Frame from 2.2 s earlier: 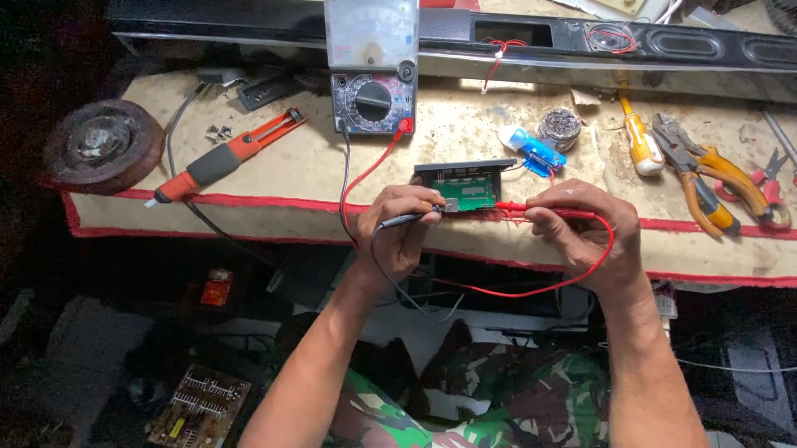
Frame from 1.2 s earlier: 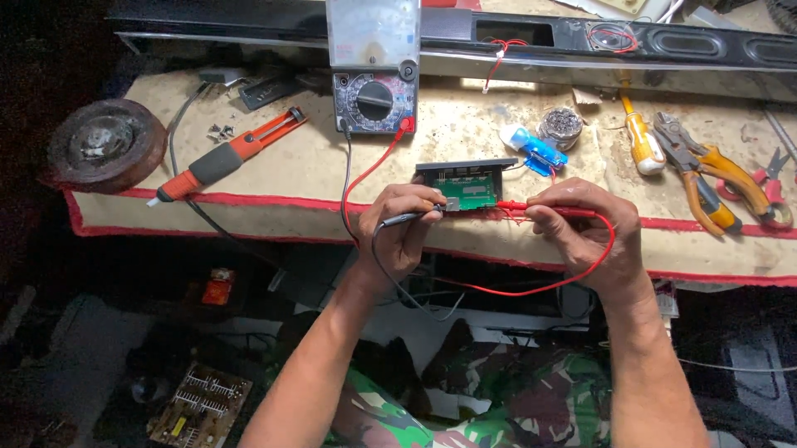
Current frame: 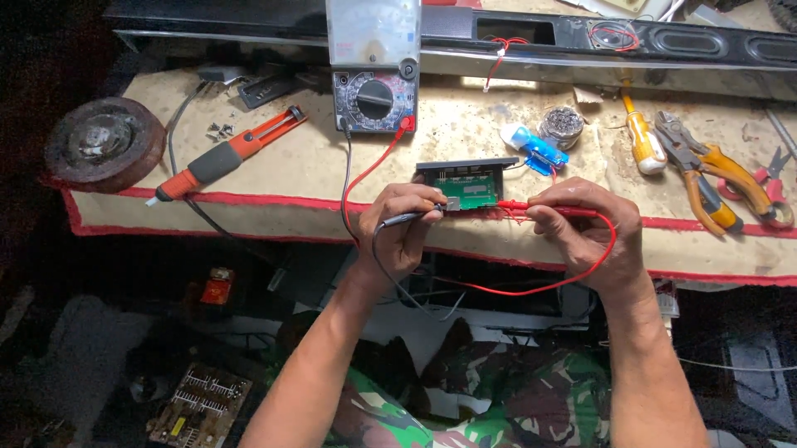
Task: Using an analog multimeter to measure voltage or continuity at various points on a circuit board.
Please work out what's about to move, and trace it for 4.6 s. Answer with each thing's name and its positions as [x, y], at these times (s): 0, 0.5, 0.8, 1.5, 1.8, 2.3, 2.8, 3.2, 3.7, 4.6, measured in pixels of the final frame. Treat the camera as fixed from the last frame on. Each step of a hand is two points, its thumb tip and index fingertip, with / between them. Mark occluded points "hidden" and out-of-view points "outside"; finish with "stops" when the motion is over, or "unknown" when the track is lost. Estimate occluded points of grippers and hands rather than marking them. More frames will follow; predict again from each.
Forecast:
red multimeter probe: [545, 208] [546, 207] [561, 201] [556, 205] [552, 206] stops
right hand: [528, 207]/[532, 205] [530, 205]/[533, 205] [550, 201]/[552, 196] [537, 206]/[542, 203] [532, 209]/[540, 203] stops

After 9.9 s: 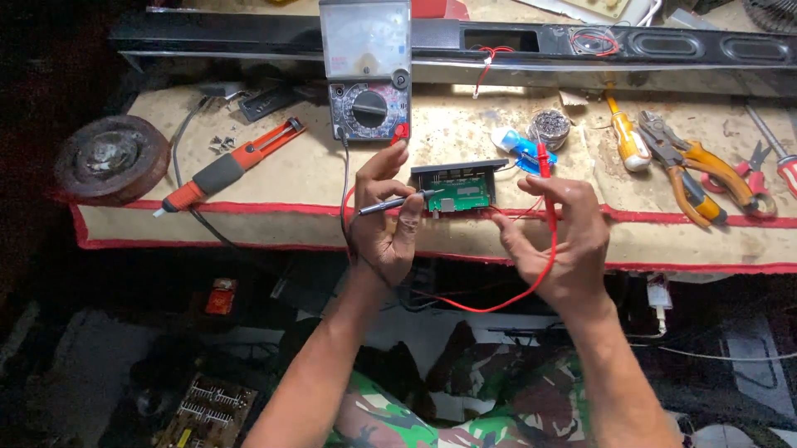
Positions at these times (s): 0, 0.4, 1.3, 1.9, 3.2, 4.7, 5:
red multimeter probe: [547, 184] [523, 196] [514, 201] [555, 190] [541, 204] stops
right hand: [495, 216]/[528, 179] [476, 213]/[510, 188] [480, 210]/[500, 197] [557, 188]/[545, 178] [536, 201]/[537, 201] stops

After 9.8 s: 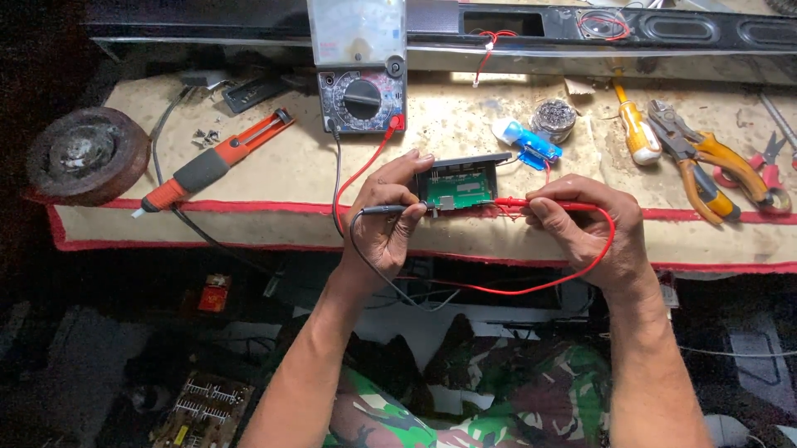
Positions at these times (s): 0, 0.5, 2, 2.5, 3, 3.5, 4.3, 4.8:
red multimeter probe: [542, 204] [539, 204] [551, 209] [540, 214] [540, 213] [571, 196] [485, 333] [403, 307]
black multimeter probe: [387, 209] [387, 209] [388, 210] [386, 209] [387, 209] [387, 206] [450, 350] [531, 304]
left hand: [426, 207]/[419, 202] [426, 207]/[420, 202] [425, 208]/[419, 203] [426, 207]/[419, 203] [426, 207]/[420, 203] [421, 207]/[419, 198] [465, 336]/[471, 314] [423, 293]/[395, 290]
right hand: [526, 205]/[526, 202] [526, 205]/[526, 201] [530, 210]/[537, 197] [520, 215]/[526, 206] [520, 214]/[522, 205] [551, 201]/[557, 190] [465, 341]/[471, 305] [533, 278]/[544, 266]

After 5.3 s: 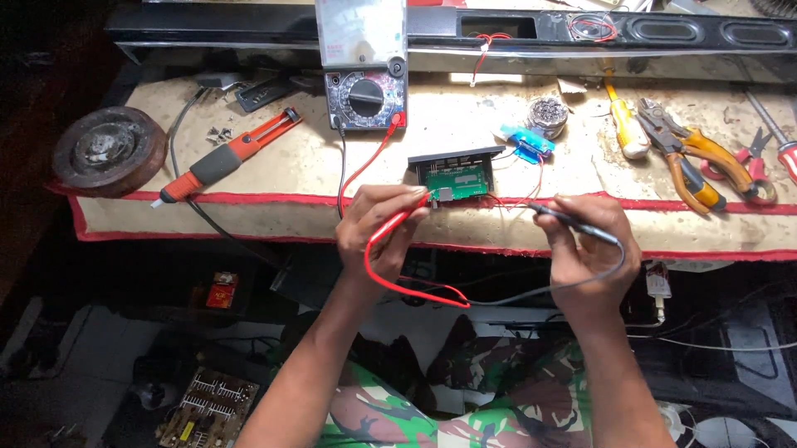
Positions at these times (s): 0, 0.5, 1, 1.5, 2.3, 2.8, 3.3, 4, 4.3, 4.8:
black multimeter probe: [573, 223] [566, 185] [553, 192] [554, 194] [537, 200] stops
right hand: [540, 211]/[557, 200] [561, 180]/[548, 176] [542, 190]/[537, 188] [549, 187]/[543, 188] [524, 197]/[526, 195] stops

